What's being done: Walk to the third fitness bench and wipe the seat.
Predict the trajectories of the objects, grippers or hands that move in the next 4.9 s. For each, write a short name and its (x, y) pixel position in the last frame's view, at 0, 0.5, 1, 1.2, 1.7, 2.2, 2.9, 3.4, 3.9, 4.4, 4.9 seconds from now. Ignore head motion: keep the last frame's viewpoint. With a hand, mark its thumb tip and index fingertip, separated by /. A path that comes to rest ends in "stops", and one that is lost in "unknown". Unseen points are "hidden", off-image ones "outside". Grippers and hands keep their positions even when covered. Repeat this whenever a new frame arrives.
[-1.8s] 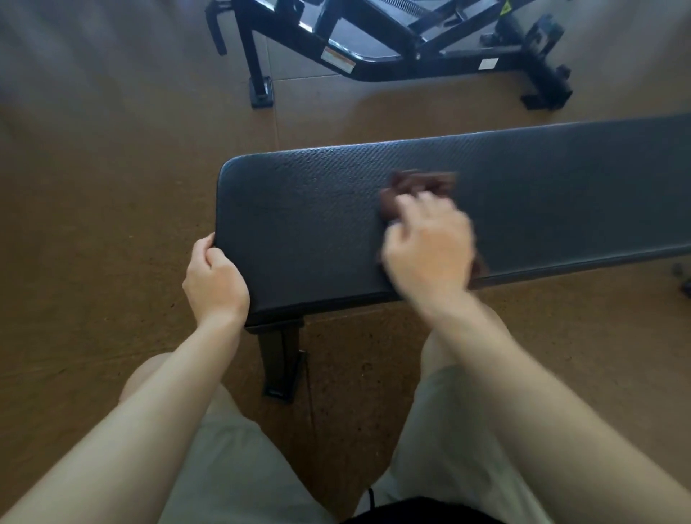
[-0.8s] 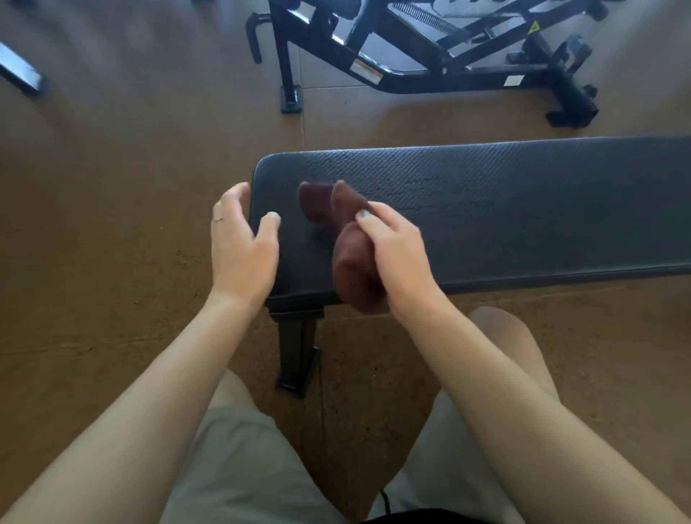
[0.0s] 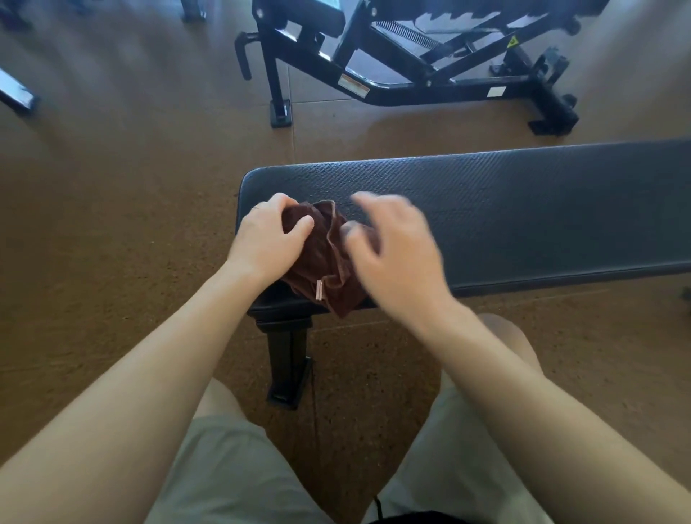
brown cleaning cloth: (324, 254) (272, 215) (498, 178) (419, 198) (478, 234) (263, 266) (255, 290) (288, 174) (276, 188) (407, 200) (434, 170)
left hand: (307, 212)/(299, 204) (216, 225)/(217, 218) (234, 227)/(227, 220) (232, 229)/(226, 220) (225, 231)/(233, 224) (185, 262)/(237, 260) (184, 261)/(241, 260) (219, 237)/(248, 235) (216, 244)/(240, 241) (218, 249)/(239, 245) (218, 253)/(239, 247)
right hand: (351, 222)/(360, 191) (252, 245)/(245, 217) (497, 186)/(498, 176) (394, 217)/(399, 204) (475, 254)/(481, 234) (239, 299)/(237, 274) (267, 321)/(243, 308) (289, 174)/(287, 170) (260, 203)/(265, 192) (385, 216)/(394, 210) (438, 176)/(439, 169)

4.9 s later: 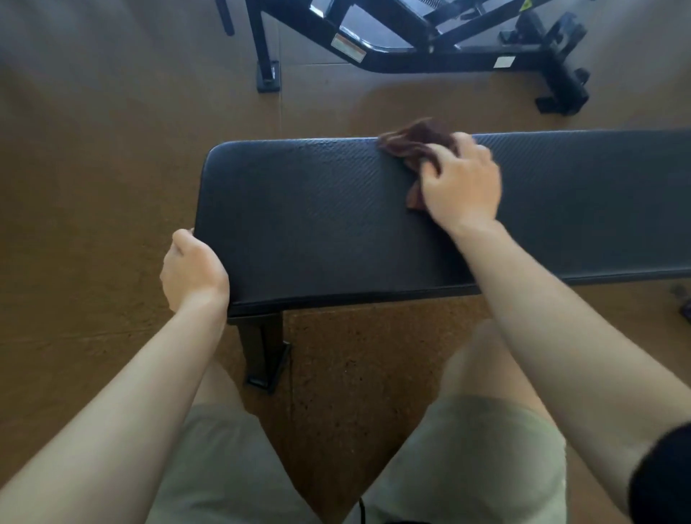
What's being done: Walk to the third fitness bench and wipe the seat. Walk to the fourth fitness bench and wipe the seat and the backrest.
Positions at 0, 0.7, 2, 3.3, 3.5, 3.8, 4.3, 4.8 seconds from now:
brown cleaning cloth: (423, 153) (247, 158) (482, 164) hidden hidden hidden hidden outside
right hand: (427, 162)/(429, 153) (225, 178)/(228, 166) (473, 169)/(483, 164) unknown

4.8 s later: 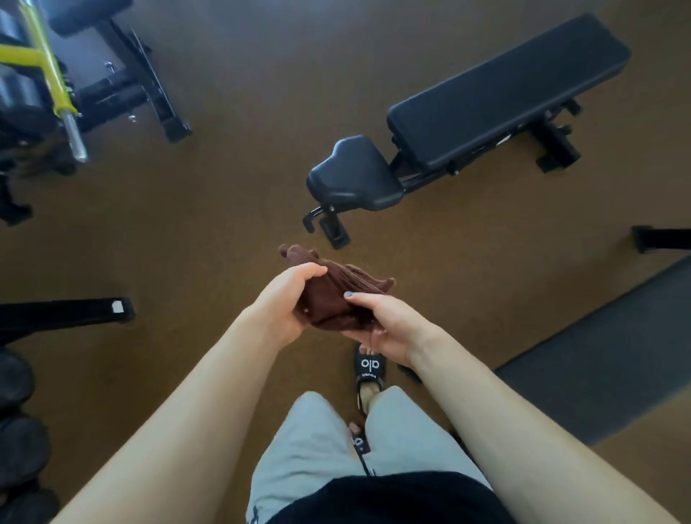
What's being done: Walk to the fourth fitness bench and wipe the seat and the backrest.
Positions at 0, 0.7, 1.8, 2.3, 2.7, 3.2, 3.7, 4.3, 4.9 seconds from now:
brown cleaning cloth: (337, 292) (337, 96) (377, 172) (376, 167) (357, 180) (351, 184) (360, 185) (356, 150) (345, 148)
left hand: (328, 273)/(324, 277) (333, 119)/(330, 115) (389, 185)/(394, 179) (389, 182)/(395, 175) (362, 198)/(370, 191) (347, 201)/(358, 191) (362, 202)/(372, 194) (362, 157)/(365, 152) (351, 150)/(350, 139)
right hand: (345, 301)/(337, 296) (390, 178)/(386, 183) (408, 187)/(398, 183) (407, 188)/(398, 183) stops

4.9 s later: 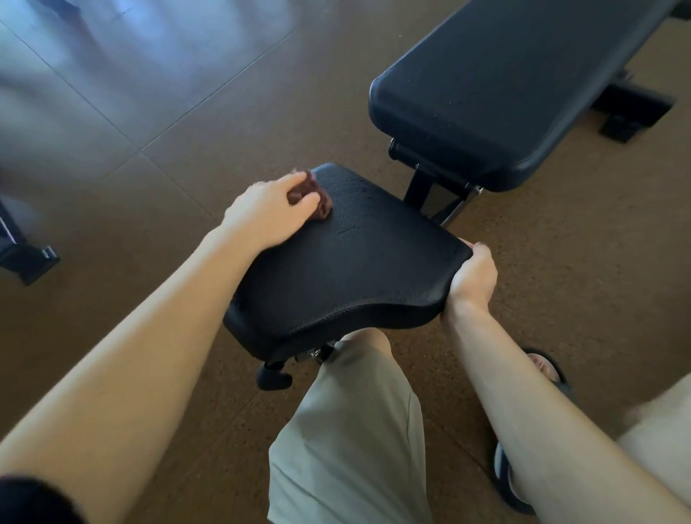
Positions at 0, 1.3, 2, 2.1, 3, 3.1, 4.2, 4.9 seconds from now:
brown cleaning cloth: (302, 194) (352, 277) (380, 261) (407, 253) (473, 180) (433, 170) (497, 101) (476, 81)
left hand: (317, 193)/(306, 172) (382, 331)/(399, 294) (420, 316)/(425, 265) (455, 304)/(458, 258) (468, 144)/(475, 167) (399, 116)/(430, 131) (552, 99)/(515, 91) (527, 78)/(497, 71)
right hand: (474, 246)/(446, 238) (481, 246)/(455, 243) (489, 244)/(453, 247) (496, 246)/(448, 246) (565, 224)/(535, 228) (610, 179)/(579, 183) (575, 37)/(545, 42) (576, 40)/(553, 35)

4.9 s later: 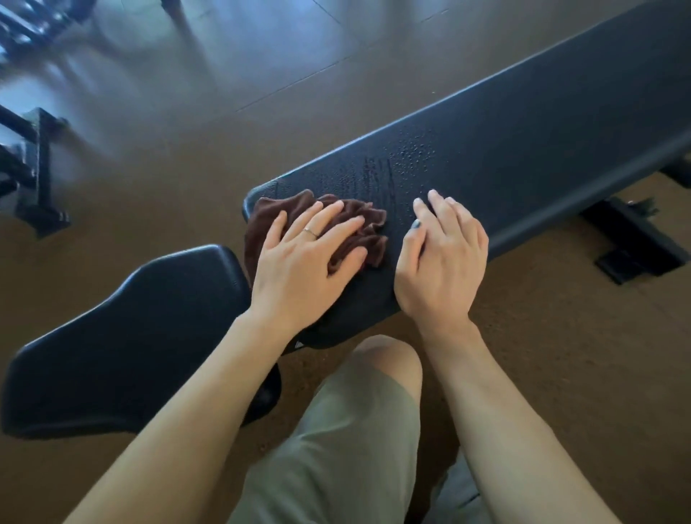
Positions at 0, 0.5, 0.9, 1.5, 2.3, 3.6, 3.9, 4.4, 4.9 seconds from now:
brown cleaning cloth: (311, 230) (272, 189) (293, 253) (322, 253) (368, 206) (442, 204) (411, 218) (423, 191) (388, 148)
left hand: (356, 245)/(354, 219) (294, 184)/(284, 175) (334, 267)/(330, 250) (362, 290)/(372, 263) (412, 242)/(423, 212) (475, 247)/(485, 204) (433, 266)/(459, 225) (437, 229)/(461, 202) (395, 169)/(402, 147)
right hand: (425, 219)/(426, 197) (428, 221)/(426, 198) (430, 223)/(426, 199) (430, 222)/(427, 199) (458, 199)/(455, 186) (547, 189)/(561, 164) (543, 191)/(564, 165) (548, 191)/(566, 164) (549, 193)/(565, 165)

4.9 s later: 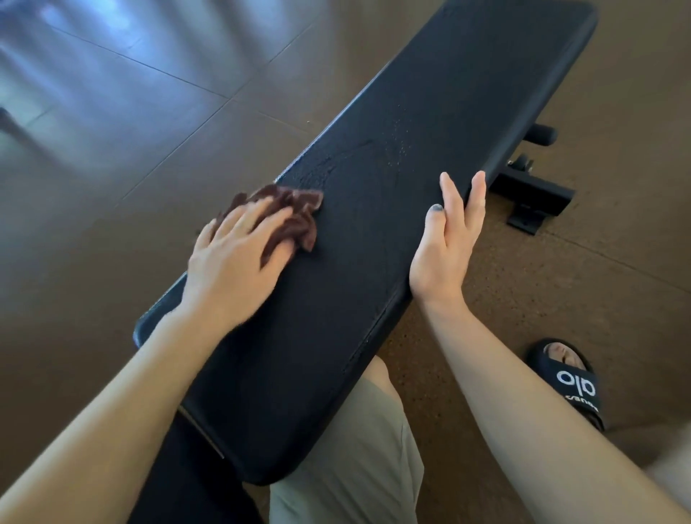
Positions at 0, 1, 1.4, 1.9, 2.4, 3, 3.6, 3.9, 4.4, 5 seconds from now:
brown cleaning cloth: (272, 219) (357, 207) (335, 284) (429, 155) (410, 213) (431, 129) (426, 93) (415, 133) (424, 96) (408, 91)
left hand: (288, 239)/(288, 210) (400, 232)/(404, 200) (383, 317)/(385, 268) (481, 166)/(467, 136) (446, 237)/(432, 200) (478, 139)/(458, 118) (460, 105)/(451, 84) (457, 151)/(448, 128) (416, 64)/(380, 53) (388, 73)/(370, 70)
right hand: (442, 208)/(444, 175) (447, 204)/(447, 173) (450, 201)/(444, 184) (484, 89)/(483, 114) (492, 80)/(493, 110) (489, 78)/(495, 107) (496, 69)/(513, 89) (492, 72)/(510, 92) stops

